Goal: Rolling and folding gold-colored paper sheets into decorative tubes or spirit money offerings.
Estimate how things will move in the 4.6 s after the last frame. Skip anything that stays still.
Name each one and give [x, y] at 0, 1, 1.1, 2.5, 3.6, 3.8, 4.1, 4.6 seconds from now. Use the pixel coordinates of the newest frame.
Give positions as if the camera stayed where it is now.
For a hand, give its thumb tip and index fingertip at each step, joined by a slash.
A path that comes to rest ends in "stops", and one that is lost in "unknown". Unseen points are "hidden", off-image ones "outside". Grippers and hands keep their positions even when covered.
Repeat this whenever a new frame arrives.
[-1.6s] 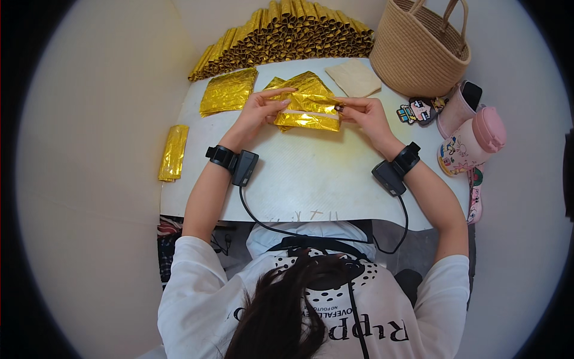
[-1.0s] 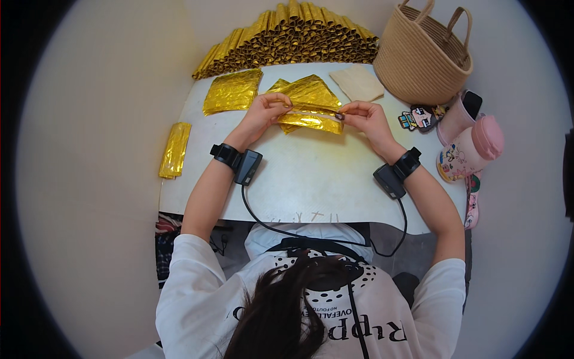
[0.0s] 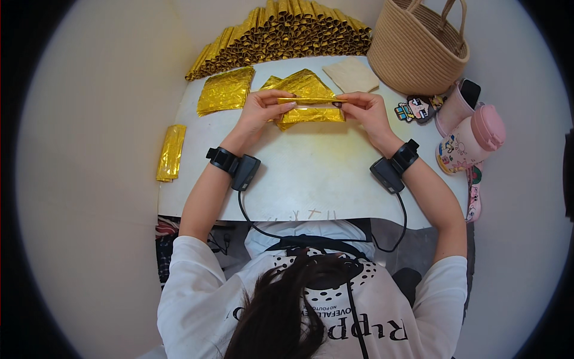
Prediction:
gold foil paper sheet: [310, 109] [311, 111] [311, 112] [312, 115] [309, 135] [308, 135] [308, 134] [313, 128]
left hand: [289, 105]/[291, 96] [297, 110]/[301, 105] [297, 108]/[301, 102] [306, 105]/[317, 111] [314, 114]/[329, 119] [314, 114]/[329, 120] [316, 115]/[329, 115] [321, 120]/[328, 112]
right hand: [343, 106]/[336, 98] [336, 112]/[329, 99] [336, 112]/[328, 100] [341, 105]/[342, 98] [337, 107]/[332, 108] stops

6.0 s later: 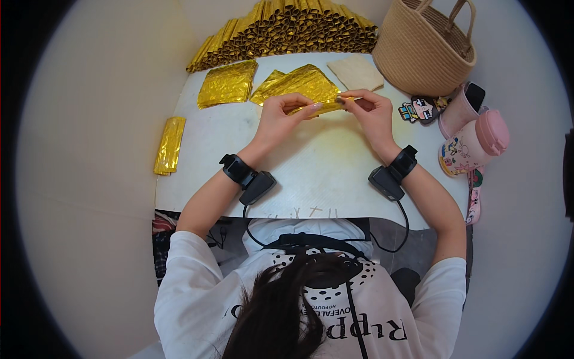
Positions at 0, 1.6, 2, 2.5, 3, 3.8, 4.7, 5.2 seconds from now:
gold foil paper sheet: [323, 106] [305, 136] [305, 132] [308, 131] [307, 129] [316, 120] [322, 87] outside
left hand: [318, 110]/[317, 108] [322, 117]/[318, 135] [328, 122]/[326, 128] [329, 122]/[327, 128] [330, 124]/[331, 126] [329, 129]/[327, 127] [308, 106]/[322, 104] [315, 107]/[327, 103]
right hand: [345, 100]/[342, 98] [332, 118]/[330, 109] [333, 113]/[332, 109] [337, 110]/[338, 103] [335, 114]/[335, 108] [336, 109]/[336, 110] [356, 78]/[354, 73] outside

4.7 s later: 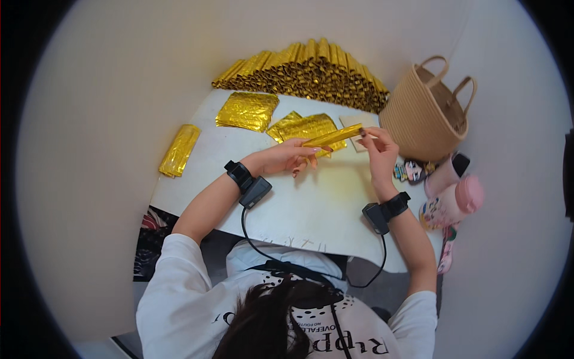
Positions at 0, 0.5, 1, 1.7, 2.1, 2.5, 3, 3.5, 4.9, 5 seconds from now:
gold foil paper sheet: [333, 136] [339, 47] hidden hidden hidden hidden hidden hidden hidden hidden
gold foil paper sheet: [312, 130] [312, 130] [312, 130] [312, 133] [319, 137] [326, 121] [317, 132] [319, 147] [313, 155] [312, 153]
left hand: [318, 150]/[329, 151] [324, 153]/[334, 151] [325, 158]/[331, 164] [322, 161]/[326, 165] [321, 162]/[327, 166] [294, 114]/[296, 114] [303, 121]/[303, 127] [305, 130]/[308, 123] [307, 132]/[307, 132] [305, 130]/[305, 131]
right hand: [363, 135]/[362, 130] [356, 49]/[357, 46] [323, 99]/[325, 92] [326, 160]/[318, 135] [337, 151]/[332, 145] [346, 128]/[344, 119] [351, 125]/[341, 119] [345, 145]/[342, 139] [340, 148]/[338, 139] [339, 148]/[337, 138]

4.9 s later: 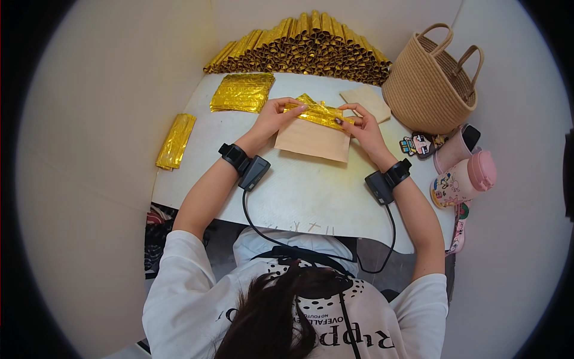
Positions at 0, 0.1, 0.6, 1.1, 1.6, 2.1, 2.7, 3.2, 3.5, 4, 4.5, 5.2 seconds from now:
gold foil paper sheet: [315, 133] [313, 131] [314, 128] [314, 122] [321, 130] [307, 145] [304, 143] [312, 148] [310, 148] [314, 161] [310, 146] [311, 140]
left hand: [306, 109]/[306, 109] [304, 107]/[304, 108] [304, 112]/[305, 106] [304, 114]/[309, 108] [317, 128]/[314, 125] [320, 139]/[317, 123] [311, 111]/[313, 110] [308, 114]/[314, 111] [309, 111]/[312, 112] [315, 129]/[317, 131] [306, 116]/[315, 118] [300, 113]/[313, 112]
right hand: [342, 124]/[340, 114] [342, 123]/[338, 114] [350, 122]/[338, 108] [337, 135]/[332, 128] [343, 123]/[348, 109] [330, 132]/[334, 114] [333, 124]/[331, 122] [339, 123]/[332, 115] [337, 124]/[329, 117] [332, 133]/[328, 120] [326, 185]/[306, 167] [325, 160]/[317, 160]

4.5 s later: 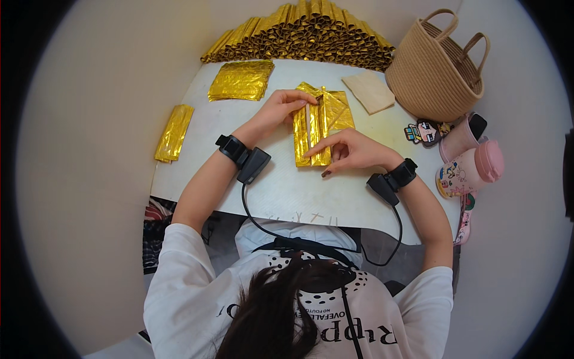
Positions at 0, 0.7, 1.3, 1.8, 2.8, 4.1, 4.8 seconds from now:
gold foil paper sheet: [311, 134] [313, 127] [315, 122] [317, 107] [316, 101] [320, 118] [326, 115]
left hand: [307, 103]/[316, 105] [301, 100]/[314, 99] [299, 96]/[312, 92] [295, 90]/[307, 81] [295, 84]/[299, 76] [298, 103]/[299, 102] [306, 112]/[311, 103]
right hand: [328, 175]/[308, 156] [327, 148]/[319, 149] [329, 154]/[321, 143] [334, 130]/[331, 122] [347, 117]/[349, 99] [351, 117]/[343, 112] [350, 119]/[345, 109]

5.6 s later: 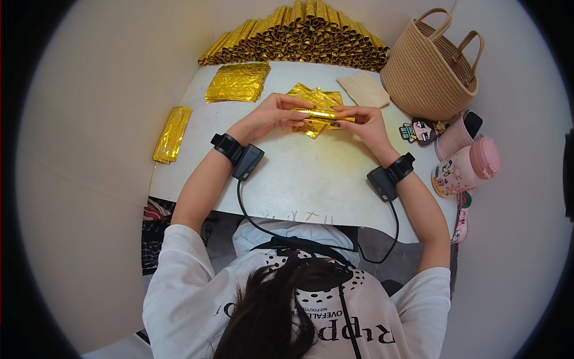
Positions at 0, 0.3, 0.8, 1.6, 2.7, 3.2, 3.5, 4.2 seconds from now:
gold foil paper sheet: [322, 117] [322, 116] [323, 115] [323, 120] [315, 126] [307, 128] [306, 129] [311, 124]
left hand: [305, 114]/[313, 107] [307, 116]/[313, 109] [308, 116]/[312, 110] [323, 123]/[328, 113] [324, 116]/[331, 118] [318, 113]/[326, 113] [320, 117]/[329, 122] [318, 116]/[329, 107]
right hand: [342, 120]/[337, 113] [340, 118]/[336, 108] [341, 122]/[336, 113] [334, 120]/[335, 101] [341, 115]/[345, 108] [337, 117]/[335, 112] [337, 118]/[334, 115] [344, 109]/[339, 109]

